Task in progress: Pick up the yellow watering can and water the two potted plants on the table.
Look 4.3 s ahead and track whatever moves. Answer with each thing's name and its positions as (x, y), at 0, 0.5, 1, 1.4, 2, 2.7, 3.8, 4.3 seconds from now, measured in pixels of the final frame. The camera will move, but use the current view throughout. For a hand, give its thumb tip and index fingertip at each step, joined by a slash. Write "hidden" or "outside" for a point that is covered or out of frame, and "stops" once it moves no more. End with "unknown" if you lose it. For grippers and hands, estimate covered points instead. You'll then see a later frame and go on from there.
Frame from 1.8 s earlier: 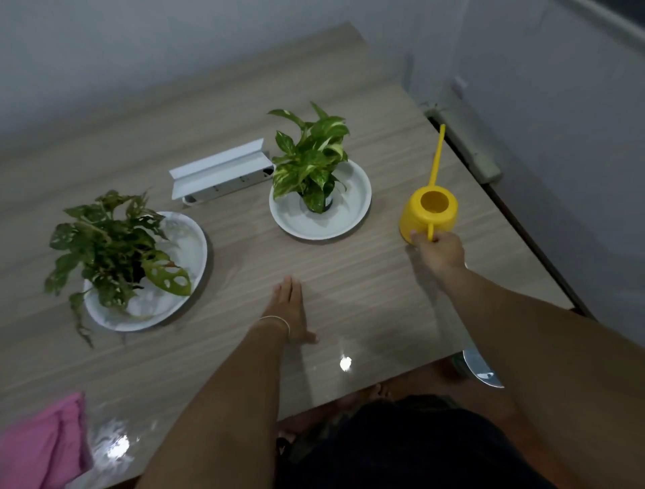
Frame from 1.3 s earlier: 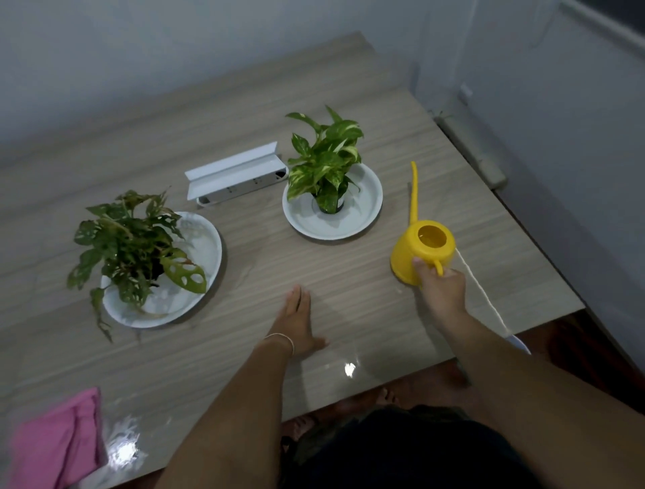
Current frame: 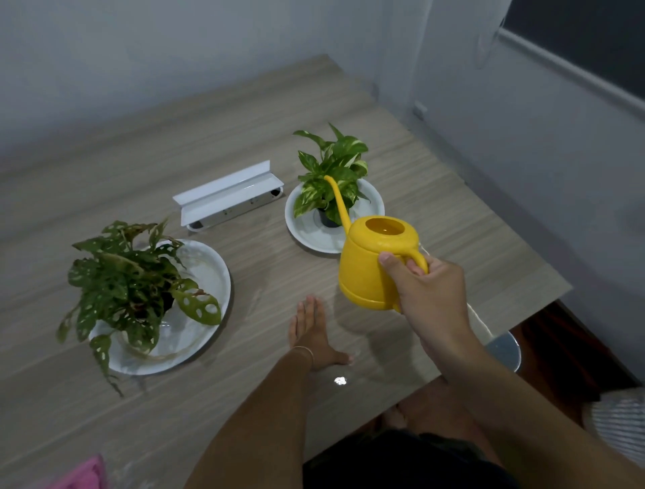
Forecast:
yellow watering can: (376, 262) (390, 257) (376, 243) (380, 279) (401, 267) (393, 220) (393, 257) (379, 237)
right hand: (382, 249)/(401, 282) (398, 242)/(420, 275) (383, 230)/(405, 260) (384, 268)/(399, 297) (405, 253)/(426, 284) (402, 206)/(423, 233) (399, 246)/(421, 272) (385, 229)/(404, 251)

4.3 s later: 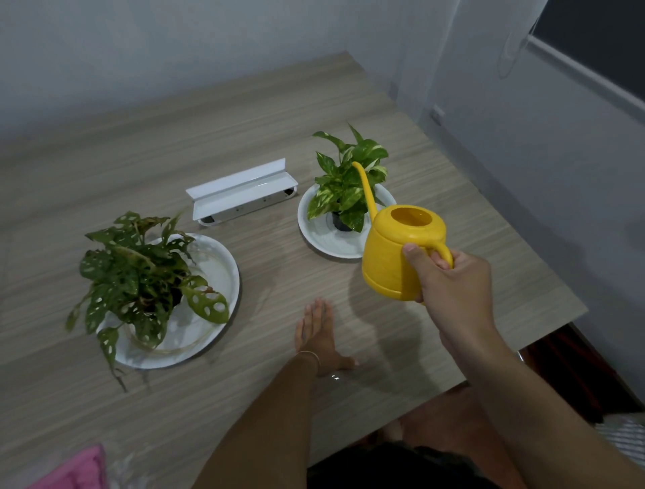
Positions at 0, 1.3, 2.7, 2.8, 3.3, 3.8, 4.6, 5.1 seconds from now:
yellow watering can: (400, 251) (414, 250) (208, 367) (189, 380) (196, 374) (111, 391) (185, 376) (124, 378)
left hand: (361, 364)/(325, 299) (358, 363)/(324, 300) (201, 409)/(155, 390) (203, 409)/(154, 388) (214, 416)/(155, 390) stops
right hand: (406, 242)/(425, 267) (423, 241)/(447, 274) (214, 369)/(254, 394) (202, 373)/(230, 407) (203, 355)/(244, 384) (112, 372)/(170, 390) (200, 353)/(228, 392) (126, 358)/(180, 379)

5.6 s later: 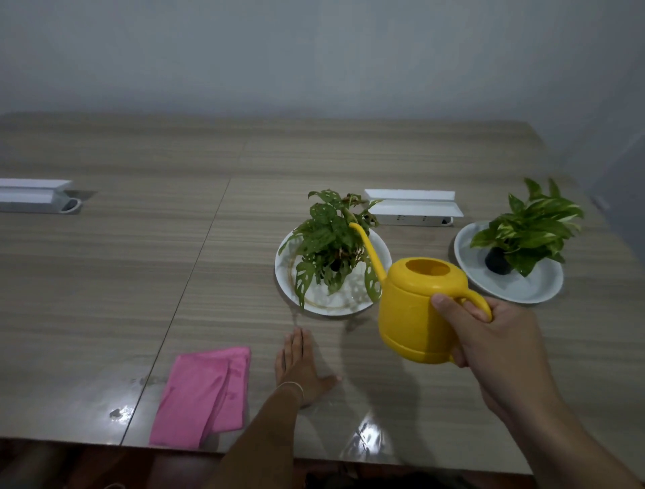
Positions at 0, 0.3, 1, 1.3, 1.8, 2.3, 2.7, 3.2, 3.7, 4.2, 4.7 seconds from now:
yellow watering can: (420, 309) (417, 291) (416, 326) (423, 314) (406, 326) (417, 316) (410, 309) (423, 319) (406, 319) (418, 314) (476, 321)
left hand: (340, 374)/(301, 328) (341, 374)/(302, 328) (342, 375)/(302, 329) (341, 375)/(302, 330) (342, 375)/(302, 330) (342, 375)/(302, 330) (342, 376)/(302, 330) (341, 374)/(302, 330) (342, 375)/(303, 329) (339, 374)/(316, 331) (403, 354)/(385, 316)
right hand: (435, 292)/(464, 328) (431, 274)/(461, 305) (432, 309)/(479, 349) (438, 299)/(466, 330) (423, 310)/(465, 347) (436, 303)/(471, 336) (431, 293)/(467, 328) (442, 306)/(476, 346) (430, 307)/(445, 348) (460, 311)/(462, 356) (512, 325)/(511, 366)

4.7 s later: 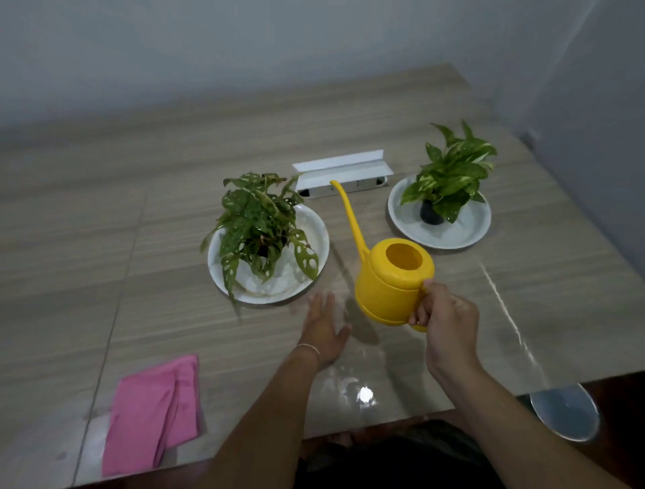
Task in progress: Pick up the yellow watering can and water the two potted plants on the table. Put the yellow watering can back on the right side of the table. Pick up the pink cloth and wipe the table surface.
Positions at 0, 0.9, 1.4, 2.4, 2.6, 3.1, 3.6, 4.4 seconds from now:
yellow watering can: (393, 281) (562, 250) (535, 244) (531, 249) (531, 249) hidden hidden hidden
pink cloth: (153, 414) (153, 414) (153, 414) (153, 414) (153, 414) (156, 413) (169, 390) (218, 358)
left hand: (349, 324)/(327, 291) (483, 320)/(443, 263) (481, 314)/(443, 256) (446, 335)/(424, 287) (391, 335)/(370, 298) (190, 391)/(186, 368) (151, 407)/(136, 385) (190, 371)/(181, 347)
right hand: (424, 279)/(425, 319) (590, 258)/(573, 277) (559, 248)/(549, 277) (512, 298)/(518, 296) (452, 311)/(454, 294) (270, 382)/(272, 353) (153, 403)/(162, 377) (198, 357)/(200, 331)

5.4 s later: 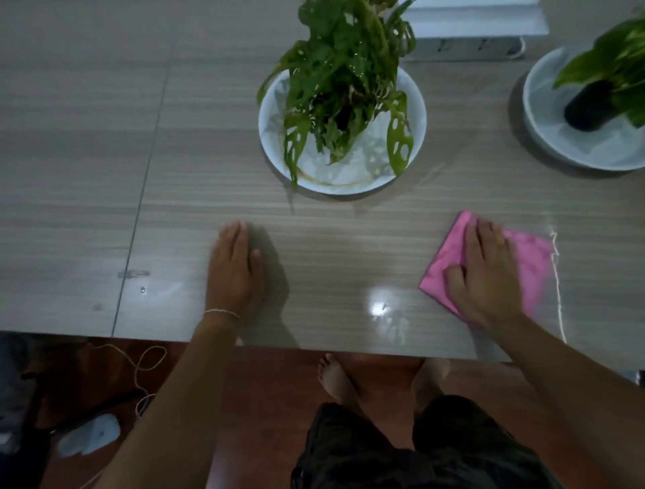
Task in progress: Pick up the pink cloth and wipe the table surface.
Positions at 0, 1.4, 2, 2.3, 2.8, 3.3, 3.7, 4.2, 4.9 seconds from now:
pink cloth: (488, 270) (245, 297) (149, 237) (170, 266) (207, 171) (240, 236) (377, 244) (521, 305) (474, 113)
left hand: (254, 251)/(242, 229) (111, 274)/(115, 258) (70, 285)/(70, 267) (83, 277)/(84, 261) (118, 271)/(113, 255) (157, 267)/(149, 253) (317, 249)/(307, 228) (383, 255)/(366, 231) (377, 256)/(365, 228)
right hand: (458, 260)/(480, 224) (209, 305)/(226, 260) (112, 258)/(119, 216) (133, 289)/(138, 245) (171, 180)/(187, 142) (203, 244)/(214, 203) (336, 248)/(352, 208) (477, 291)/(504, 257) (429, 104)/(453, 77)

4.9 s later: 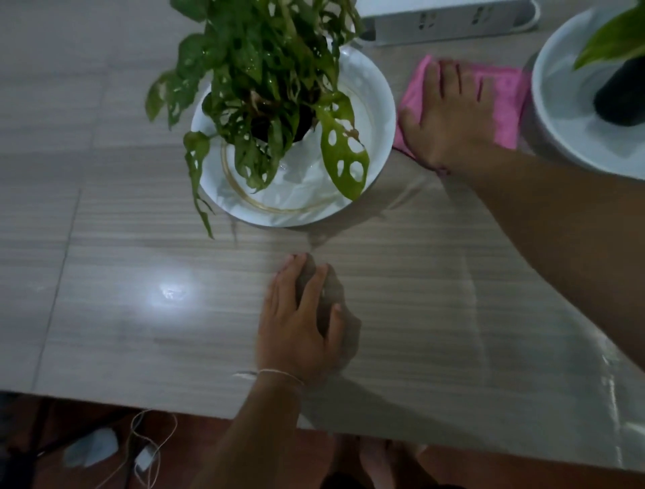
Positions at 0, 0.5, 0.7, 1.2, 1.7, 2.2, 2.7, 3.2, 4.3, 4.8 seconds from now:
pink cloth: (462, 111) (449, 289) (478, 376) (500, 261) (611, 306) (537, 396) outside outside outside outside
left hand: (333, 303)/(320, 266) (332, 308)/(321, 268) (331, 311)/(320, 271) (327, 311)/(319, 272) (325, 312)/(318, 269) (317, 309)/(317, 267) (334, 310)/(314, 269) (602, 309)/(588, 259) (571, 294)/(580, 259) (576, 300)/(579, 263)
right hand: (403, 101)/(438, 64) (394, 291)/(415, 240) (422, 372)/(442, 320) (444, 246)/(489, 205) (555, 276)/(597, 238) (464, 390)/(487, 332) outside outside (612, 278)/outside outside

